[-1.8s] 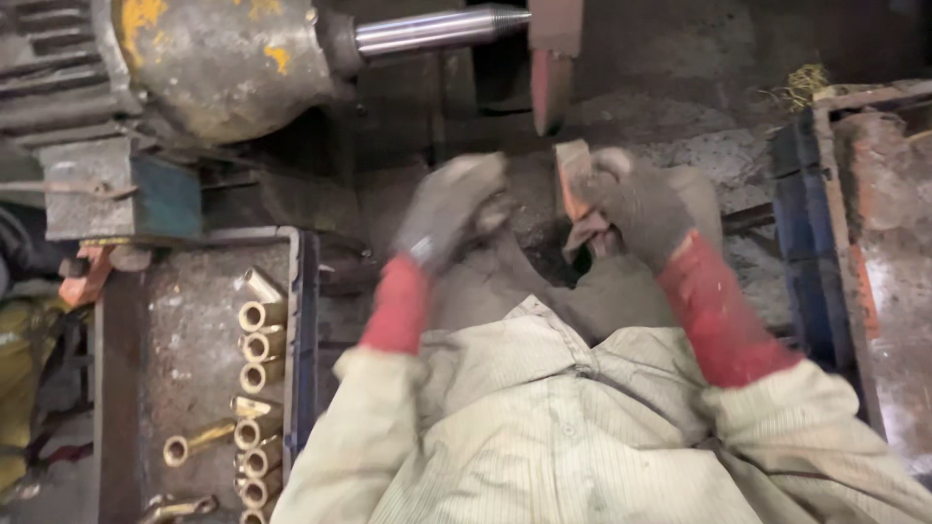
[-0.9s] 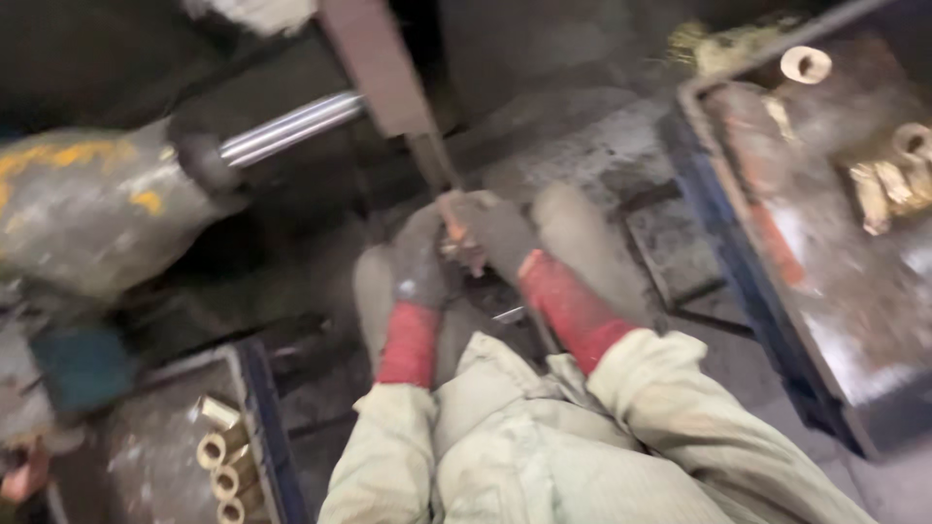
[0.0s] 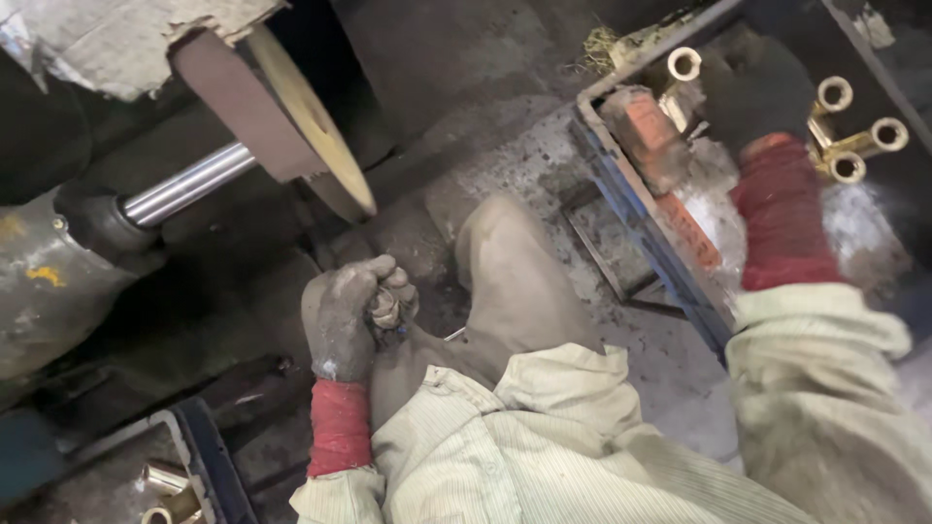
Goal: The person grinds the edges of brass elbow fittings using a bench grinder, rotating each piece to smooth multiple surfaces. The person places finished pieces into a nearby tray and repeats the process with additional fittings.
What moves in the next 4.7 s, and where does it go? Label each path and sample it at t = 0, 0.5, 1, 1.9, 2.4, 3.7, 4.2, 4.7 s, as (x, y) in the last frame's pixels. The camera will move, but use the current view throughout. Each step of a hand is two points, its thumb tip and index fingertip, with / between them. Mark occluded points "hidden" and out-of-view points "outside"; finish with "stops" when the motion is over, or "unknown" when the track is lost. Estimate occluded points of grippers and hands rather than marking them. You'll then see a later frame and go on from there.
brass elbow fitting: (680, 90) (692, 94) (461, 319) (399, 261) (398, 239) (410, 230) (405, 223) (419, 320)
dark grey rag: (389, 306) (384, 302) (427, 344) hidden hidden hidden hidden hidden
left hand: (363, 273)/(387, 265) (361, 273)/(380, 261) (443, 275)/(472, 273) (390, 253)/(409, 243) (399, 233)/(419, 231) (407, 230)/(426, 214) (406, 234)/(413, 206) (390, 314)/(410, 285)
right hand: (693, 68)/(709, 68) (656, 71)/(703, 52) (543, 340)/(506, 312) (406, 283)/(415, 261) (400, 264)/(409, 234) (397, 251)/(411, 224) (392, 241)/(407, 211) (445, 313)/(437, 288)

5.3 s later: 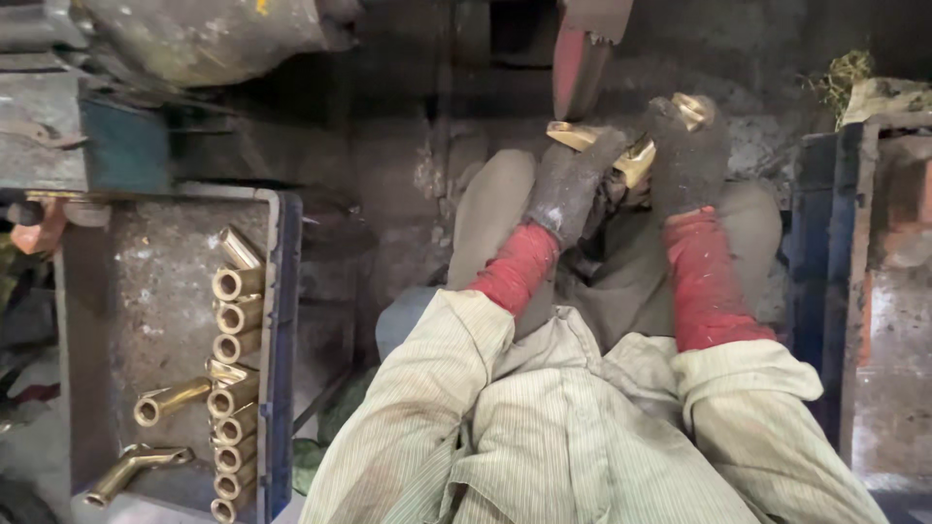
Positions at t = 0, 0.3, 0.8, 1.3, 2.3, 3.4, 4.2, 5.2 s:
brass elbow fitting: (629, 154) (631, 151) (624, 173) (598, 234) (537, 268) (511, 149) (563, 244) (572, 266)
dark grey rag: (603, 207) (610, 186) (583, 208) hidden hidden hidden hidden hidden
pinkish cloth rag: hidden hidden hidden hidden (578, 326) (531, 202) (630, 304) (678, 322)
left hand: (616, 144)/(624, 149) (615, 131)/(626, 144) (600, 149)/(613, 160) (575, 308)/(565, 270) (526, 304)/(499, 215) (508, 129)/(504, 137) (550, 260)/(527, 214) (572, 279)/(542, 236)
right hand: (657, 109)/(666, 109) (656, 108)/(661, 109) (653, 153)/(643, 135) (608, 190)/(591, 156) (582, 279)/(584, 228) (533, 149)/(529, 157) (627, 251)/(630, 233) (630, 312)/(657, 278)

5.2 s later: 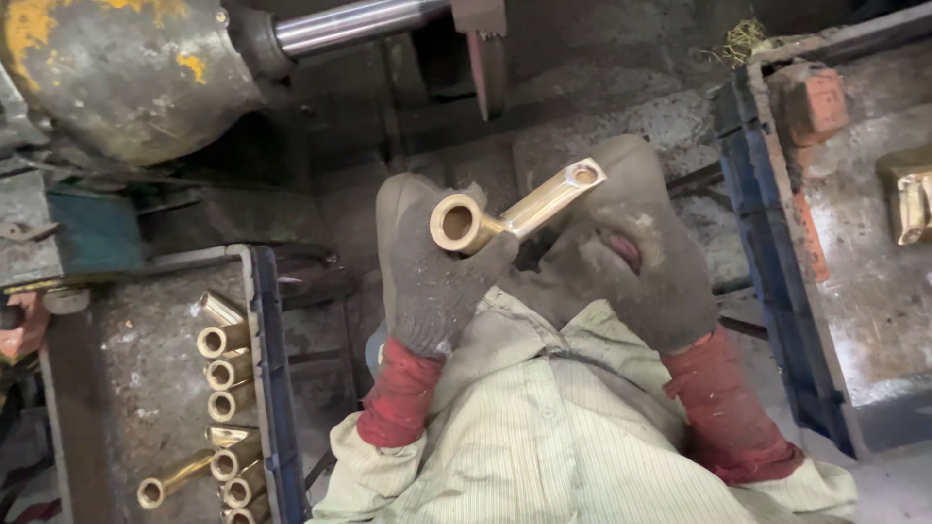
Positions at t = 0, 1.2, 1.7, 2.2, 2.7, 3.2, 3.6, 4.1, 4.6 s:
brass elbow fitting: (510, 221) (596, 288) (564, 143) (564, 133) (553, 133) (566, 134) (556, 134) (524, 127) (555, 247)
dark grey rag: hidden (482, 273) (507, 186) (538, 169) (524, 167) (537, 172) (529, 166) (501, 166) (544, 142)
pinkish cloth rag: (619, 250) hidden (571, 185) (579, 170) (571, 170) (581, 176) (575, 173) (539, 161) hidden
left hand: (513, 233)/(477, 202) (446, 204)/(465, 186) (481, 133)/(499, 129) (507, 144)/(493, 117) (475, 121)/(503, 121) (491, 130)/(501, 117) (514, 138)/(498, 122) (451, 119)/(474, 128) (493, 106)/(527, 109)
right hand: (576, 254)/(590, 218) (639, 233)/(640, 196) (573, 91)/(564, 109) (571, 73)/(574, 74) (567, 79)/(558, 69) (581, 76)/(572, 67) (570, 81)/(562, 71) (524, 82)/(525, 85) (534, 287)/(575, 227)

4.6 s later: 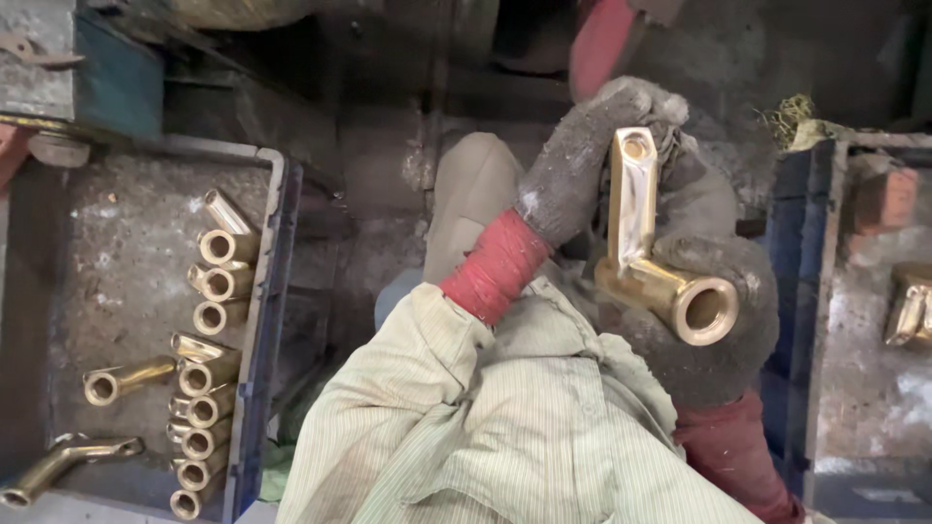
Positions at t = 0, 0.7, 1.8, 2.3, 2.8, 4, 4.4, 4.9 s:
brass elbow fitting: (647, 262) (611, 263) (558, 169) (537, 117) (548, 115) (543, 120) (551, 122) (579, 128)
dark grey rag: (667, 153) (563, 238) hidden hidden hidden hidden hidden hidden
pinkish cloth rag: hidden hidden (605, 203) (562, 162) (571, 168) (569, 167) (578, 167) (617, 161)
left hand: (632, 99)/(661, 114) (594, 265)/(581, 229) (576, 141)/(547, 116) (561, 77)/(530, 80) (565, 62)/(552, 74) (552, 72)/(541, 87) (555, 73)/(549, 88) (589, 82)/(578, 91)
right hand: (613, 295)/(682, 249) (614, 258)/(618, 236) (641, 131)/(608, 150) (598, 97)/(579, 107) (607, 104)/(594, 125) (608, 106)/(578, 120) (609, 110)/(591, 119) (662, 102)/(626, 117)

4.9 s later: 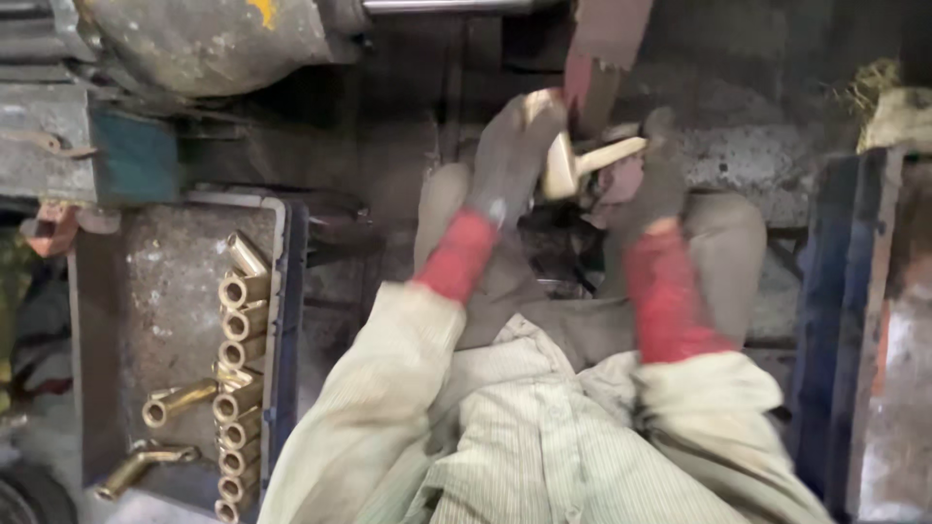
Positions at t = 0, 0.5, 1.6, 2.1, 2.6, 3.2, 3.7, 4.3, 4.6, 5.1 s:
brass elbow fitting: (566, 157) (618, 321) (582, 298) (540, 156) (533, 147) (558, 139) (611, 322) (580, 322) (551, 282) (592, 300)
dark grey rag: hidden hidden hidden (507, 211) (502, 200) (524, 198) hidden hidden hidden hidden
pinkish cloth rag: (616, 186) (683, 270) (641, 267) (565, 186) (556, 187) (583, 178) (659, 276) (637, 282) (631, 291) hidden
left hand: (564, 117)/(561, 121) (624, 388)/(607, 332) (570, 322)/(559, 264) (537, 116)/(537, 125) (536, 105)/(532, 124) (555, 102)/(558, 116) (621, 385)/(606, 330) (587, 375)/(560, 307) (576, 334)/(535, 270) (547, 358)/(552, 307)
right hand: (663, 120)/(623, 138) (736, 156)/(679, 174) (687, 164)/(624, 188) (612, 103)/(590, 135) (610, 116)/(584, 131) (638, 105)/(605, 138) (711, 163)/(634, 190) (675, 171)/(606, 202) (605, 272)/(616, 243) (578, 325)/(602, 292)

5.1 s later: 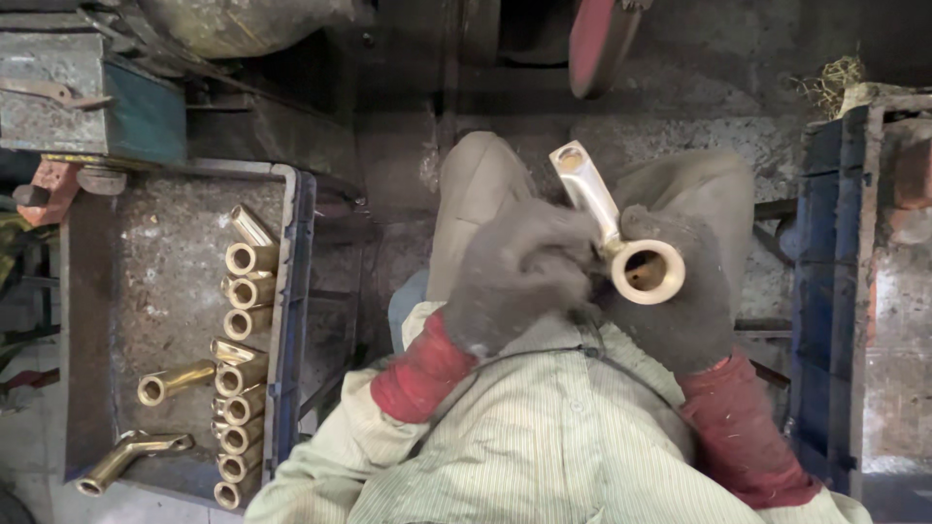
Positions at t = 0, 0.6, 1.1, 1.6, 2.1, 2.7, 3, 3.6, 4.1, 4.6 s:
brass elbow fitting: (616, 237) (619, 290) (658, 162) (623, 107) (636, 115) (661, 112) (641, 112) (653, 115) (630, 117) (655, 251)
dark grey rag: hidden hidden (556, 186) (559, 146) (579, 141) (587, 159) (574, 153) (589, 160) (554, 155) (603, 188)
left hand: (585, 276)/(586, 231) (455, 174)/(463, 171) (564, 143)/(558, 144) (545, 83)/(541, 91) (564, 91)/(561, 103) (566, 88)/(571, 92) (548, 88)/(553, 91) (560, 99)/(571, 105) (529, 83)/(545, 88) (622, 92)/(643, 108)
right hand: (603, 263)/(626, 228) (632, 290)/(653, 249) (676, 158)/(683, 142) (635, 69)/(654, 61) (656, 70)/(672, 59) (716, 57)/(709, 51) (690, 53)/(685, 46) (698, 60)/(695, 56) (654, 100)/(661, 86) (617, 285)/(665, 251)

